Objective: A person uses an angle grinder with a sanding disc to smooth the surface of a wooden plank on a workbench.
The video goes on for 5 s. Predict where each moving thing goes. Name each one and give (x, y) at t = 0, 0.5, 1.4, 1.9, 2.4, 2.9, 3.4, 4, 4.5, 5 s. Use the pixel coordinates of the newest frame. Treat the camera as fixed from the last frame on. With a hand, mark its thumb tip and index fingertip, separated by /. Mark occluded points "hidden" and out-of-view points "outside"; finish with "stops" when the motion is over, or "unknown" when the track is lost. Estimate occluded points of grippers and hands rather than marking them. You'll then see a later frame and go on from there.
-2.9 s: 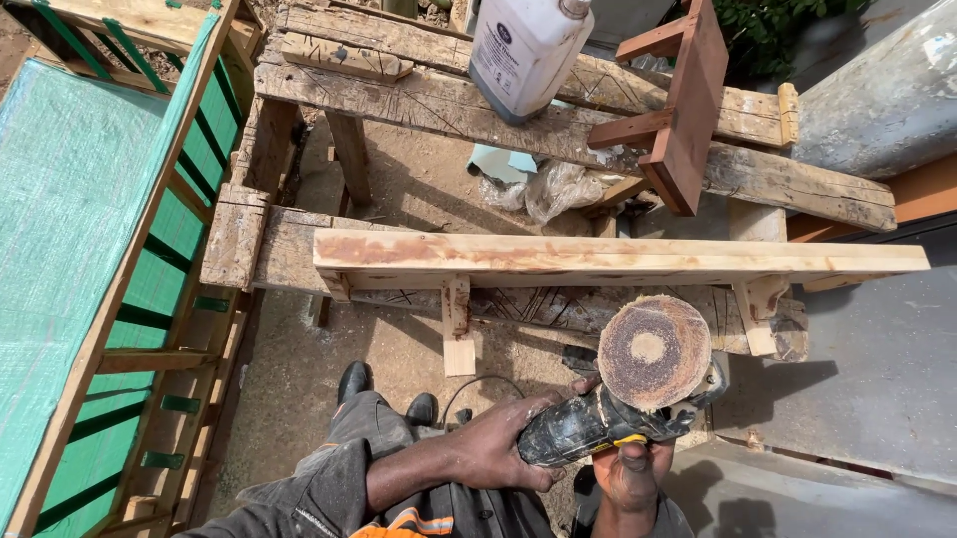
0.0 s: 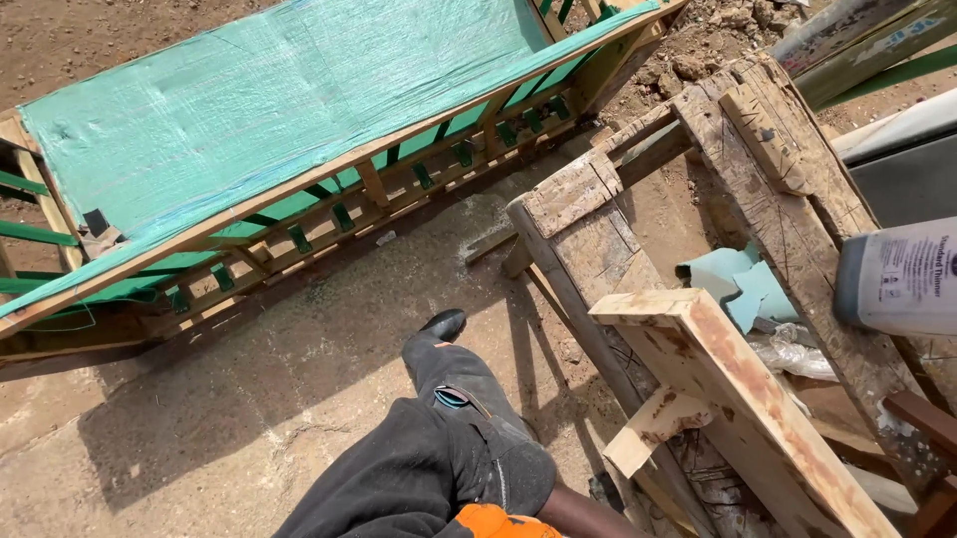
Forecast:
angle grinder with blue sanding disc: hidden outside outside (849, 483) outside (922, 496) (811, 452) (793, 449) (787, 441) (781, 435)

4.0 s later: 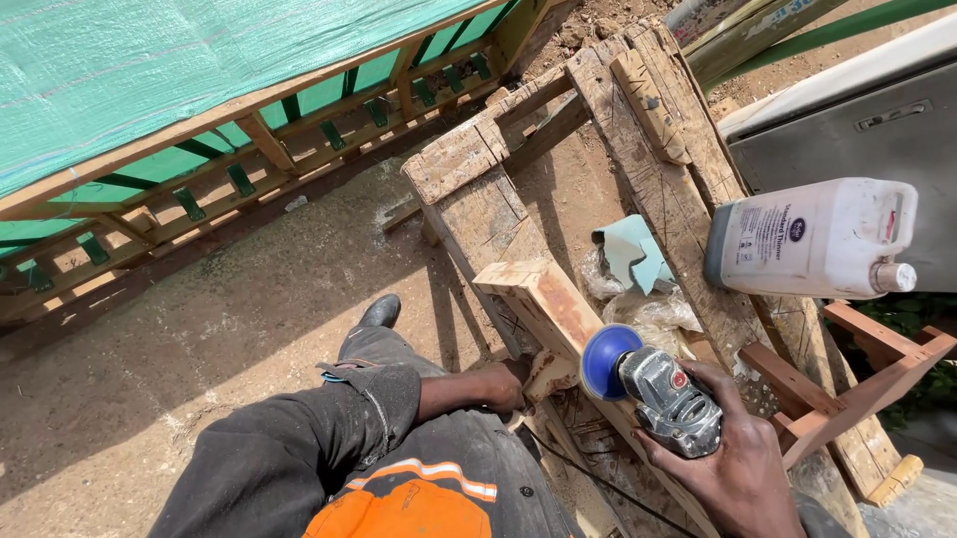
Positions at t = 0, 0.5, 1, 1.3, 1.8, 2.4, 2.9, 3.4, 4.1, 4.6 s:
angle grinder with blue sanding disc: (662, 396) (657, 389) (652, 385) (647, 385) (635, 367) (631, 356) (707, 395) (676, 421) (627, 376) (621, 368)
left hand: (523, 401)/(510, 397) (517, 402)/(510, 404) (522, 401)/(517, 389) (524, 402)/(513, 393) (528, 401)/(527, 396) (529, 406)/(540, 397) (532, 408)/(516, 391) (568, 399)/(551, 399) (549, 391)/(522, 404) (564, 390)/(531, 387)
right hand: (648, 446)/(691, 365) (641, 442)/(682, 360) (638, 437)/(680, 355) (631, 433)/(673, 356) (625, 418)/(658, 335) (619, 406)/(651, 326) (675, 439)/(730, 368) (657, 466)/(705, 388) (613, 425)/(645, 346) (607, 416)/(639, 334)

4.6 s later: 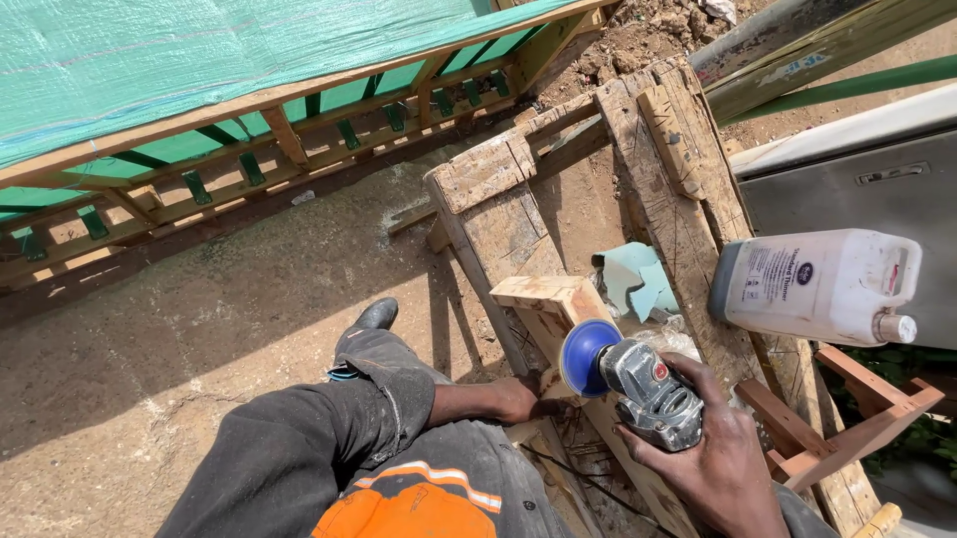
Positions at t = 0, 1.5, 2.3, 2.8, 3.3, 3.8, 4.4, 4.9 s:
angle grinder with blue sanding disc: (643, 389) (644, 374) (671, 421) (659, 398) (668, 416) (652, 397) (647, 365) (640, 341)
left hand: (574, 406)/(537, 401) (563, 410)/(541, 411) (559, 406)/(527, 413) (561, 406)/(525, 416) (555, 407)/(525, 417) (552, 403)/(526, 417) (572, 407)/(551, 377) (575, 408)/(577, 391)
right hand: (626, 435)/(662, 356) (623, 422)/(661, 344) (649, 466)/(696, 397) (639, 450)/(681, 368) (646, 461)/(689, 388) (633, 442)/(673, 369) (626, 412)/(666, 336) (620, 389)/(657, 311)

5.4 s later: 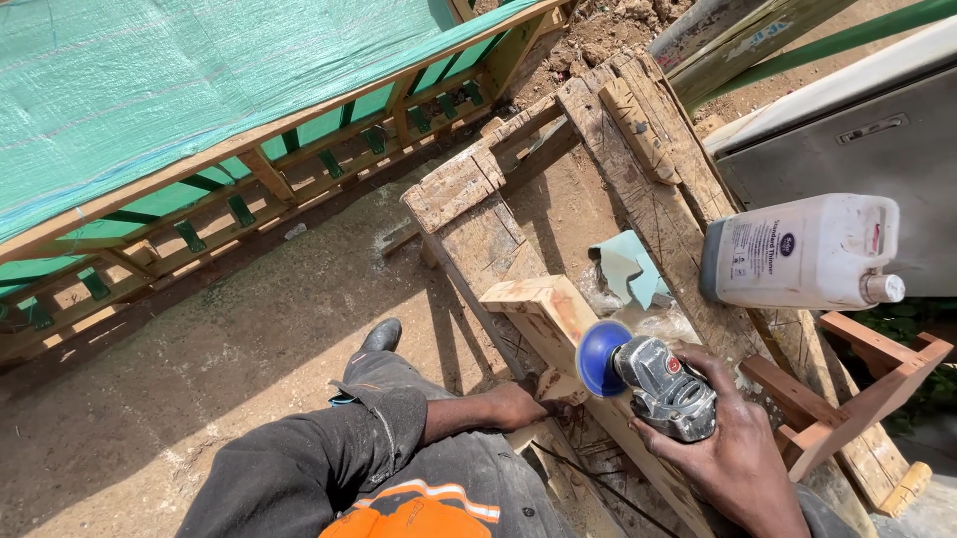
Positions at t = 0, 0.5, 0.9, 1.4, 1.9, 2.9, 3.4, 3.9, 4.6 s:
angle grinder with blue sanding disc: (658, 384) (715, 467) (695, 436) (657, 362) (624, 328) (677, 417) (729, 480) (744, 510) (722, 465)
left hand: (563, 409)/(528, 419) (561, 406)/(532, 420) (566, 407)/(539, 416) (571, 408)/(533, 414) (575, 406)/(570, 389) (569, 406)/(534, 405) (571, 408)/(544, 405) (578, 409)/(554, 404) (575, 406)/(542, 408)
right hand: (643, 431)/(675, 357) (689, 504)/(733, 443) (672, 485)/(714, 413) (638, 417)/(672, 336) (609, 378)/(639, 297) (658, 462)/(693, 389) (701, 520)/(747, 460) outside/(763, 491) (695, 510)/(741, 445)

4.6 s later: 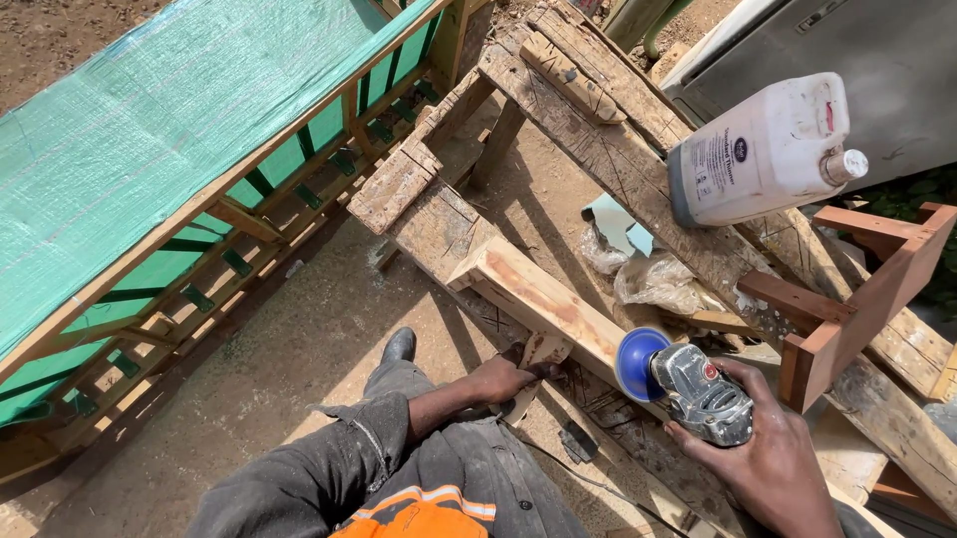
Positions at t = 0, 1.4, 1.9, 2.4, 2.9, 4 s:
angle grinder with blue sanding disc: (695, 390) (797, 483) (760, 445) (709, 398) (673, 374) (623, 349)
left hand: (555, 368)/(527, 377) (555, 367)/(529, 383) (541, 374)/(515, 387) (559, 366)/(525, 386) (558, 363)/(534, 355) (552, 366)/(514, 386)
right hand: (676, 441)/(712, 365) (763, 508)/(826, 471) (725, 478)/(788, 433) (684, 440)/(730, 378) (652, 423)/(691, 349) (609, 398)/(638, 319)

